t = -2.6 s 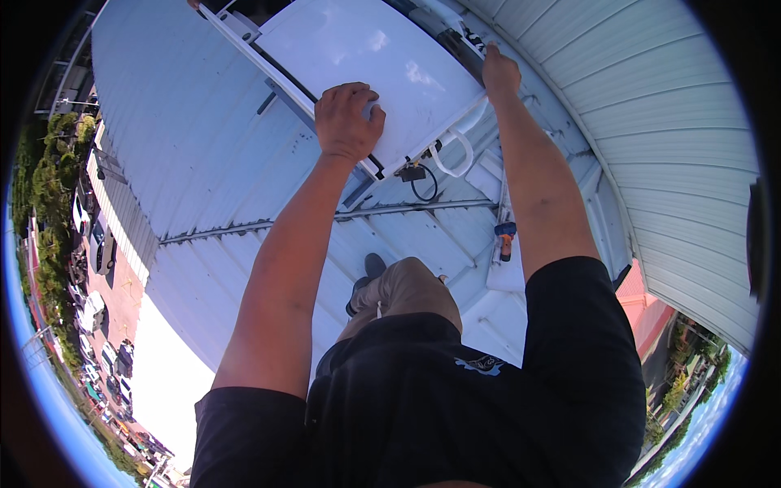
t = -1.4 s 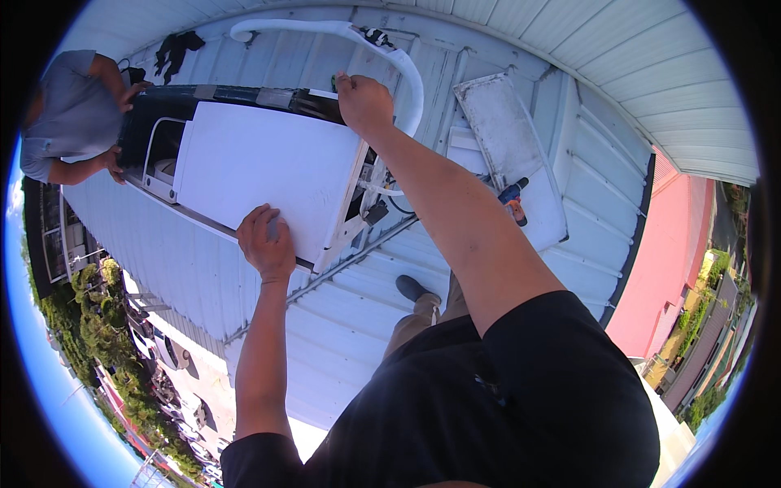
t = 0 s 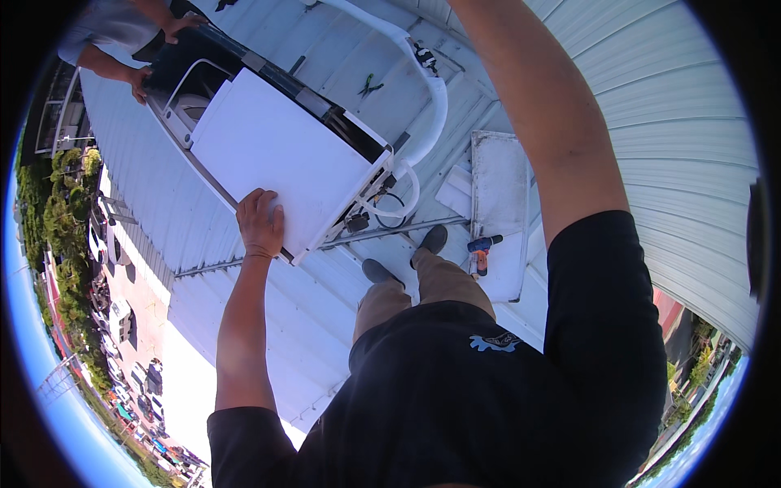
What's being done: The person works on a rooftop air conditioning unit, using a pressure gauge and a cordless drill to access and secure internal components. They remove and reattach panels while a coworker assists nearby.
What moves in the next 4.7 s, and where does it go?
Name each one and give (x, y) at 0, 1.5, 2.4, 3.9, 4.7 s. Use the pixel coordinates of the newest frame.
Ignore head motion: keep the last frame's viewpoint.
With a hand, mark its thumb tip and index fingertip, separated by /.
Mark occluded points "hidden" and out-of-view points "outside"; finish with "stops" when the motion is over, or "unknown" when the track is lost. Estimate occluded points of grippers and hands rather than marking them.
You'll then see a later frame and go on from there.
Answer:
left hand: (276, 210)/(273, 196) (286, 195)/(288, 192) (285, 195)/(286, 192) (290, 198)/(290, 196) (291, 198)/(292, 195)

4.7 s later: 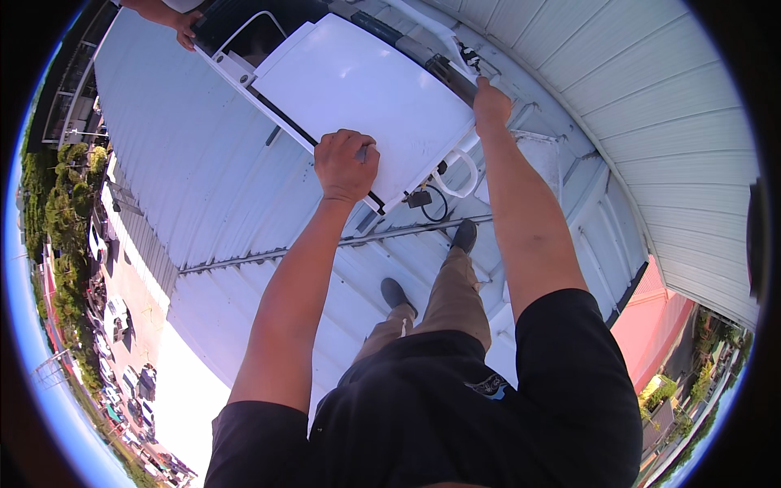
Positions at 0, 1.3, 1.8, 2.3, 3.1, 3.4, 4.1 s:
left hand: (369, 150)/(370, 147) (369, 150)/(372, 139) (369, 149)/(372, 141) (365, 146)/(368, 140) (356, 146)/(355, 134) (354, 146)/(354, 136) (350, 144)/(350, 133)

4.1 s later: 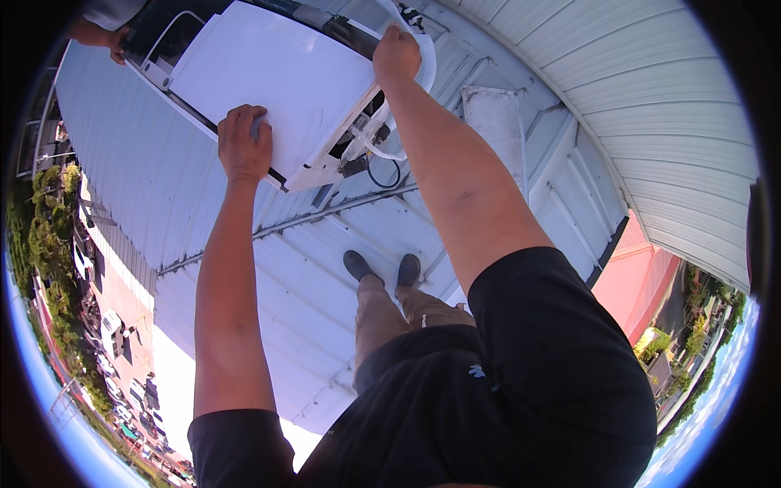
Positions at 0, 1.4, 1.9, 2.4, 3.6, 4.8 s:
left hand: (261, 125)/(262, 114) (260, 123)/(263, 114) (265, 121)/(268, 112) (273, 104)/(273, 95) (235, 130)/(221, 131) (210, 138)/(221, 142)
right hand: (395, 24)/(388, 42) (396, 22)/(390, 42) (415, 42)/(419, 48) (640, 274)/(640, 216) (498, 271)/(499, 274) (381, 21)/(376, 43)

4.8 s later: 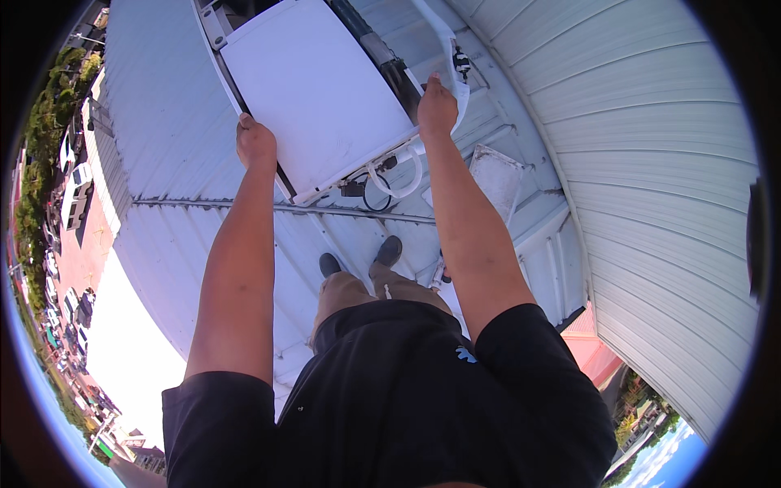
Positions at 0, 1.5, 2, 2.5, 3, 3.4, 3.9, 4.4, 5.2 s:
white air conditioner outdoor unit: (311, 88) (315, 85) (317, 85) (314, 85) (314, 86) (311, 87) (316, 103) (334, 135) (330, 138)
left hand: (239, 115)/(247, 120) (242, 117)/(250, 120) (244, 118)/(252, 121) (245, 117)/(251, 120) (244, 116)/(253, 119) (247, 114)/(255, 117) (255, 105)/(254, 118) (261, 98)/(253, 118) (262, 99)/(250, 121)
right hand: (436, 74)/(421, 89) (622, 108)/(564, 88) (674, 126)/(614, 105) (671, 123)/(573, 126) (523, 80)/(472, 97) (448, 79)/(428, 92) (457, 73)/(447, 99) (458, 66)/(455, 89) (459, 66)/(454, 89)

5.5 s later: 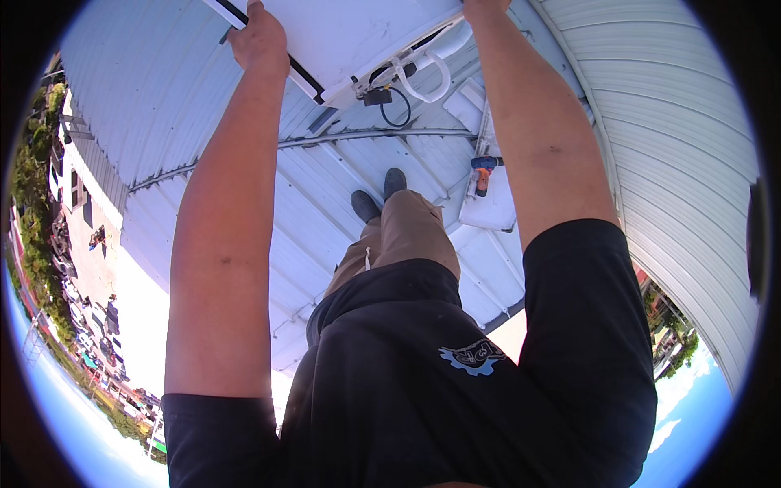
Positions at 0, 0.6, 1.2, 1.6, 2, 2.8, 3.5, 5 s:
white air conditioner outdoor unit: (351, 29) (350, 37) (347, 54) (344, 58) (345, 54) (344, 50) (345, 48) outside
left hand: outside/(243, 34) outside/(244, 34) outside/(241, 21) outside/(255, 9) outside/(253, 11) outside/(248, 24) outside/(247, 21) (267, 1)/(255, 31)

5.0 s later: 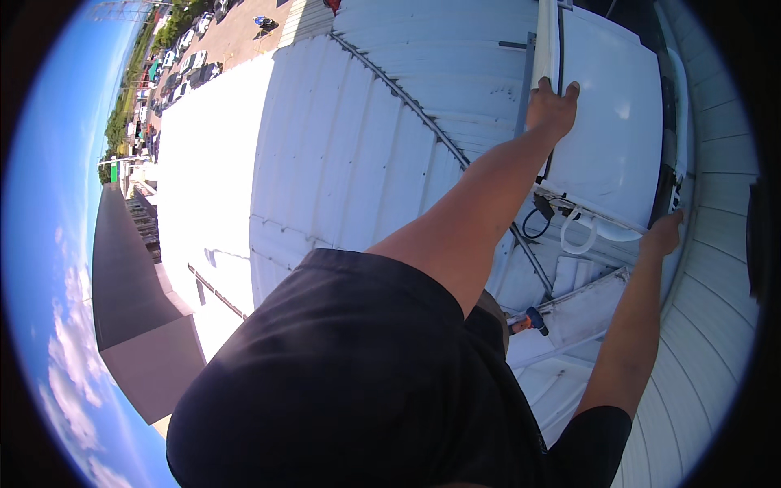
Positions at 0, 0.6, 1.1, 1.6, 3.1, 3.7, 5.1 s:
left hand: (575, 87)/(546, 87) (570, 86)/(537, 83) (571, 84)/(536, 81) (570, 83)/(541, 84) (574, 87)/(539, 83) (377, 25)/(402, 35) (481, 175)/(481, 169)
right hand: (683, 210)/(665, 218) (678, 207)/(658, 211) (677, 208)/(658, 210) (678, 208)/(660, 211) (666, 267)/(657, 256) (466, 383)/(460, 386) (488, 362)/(483, 359)

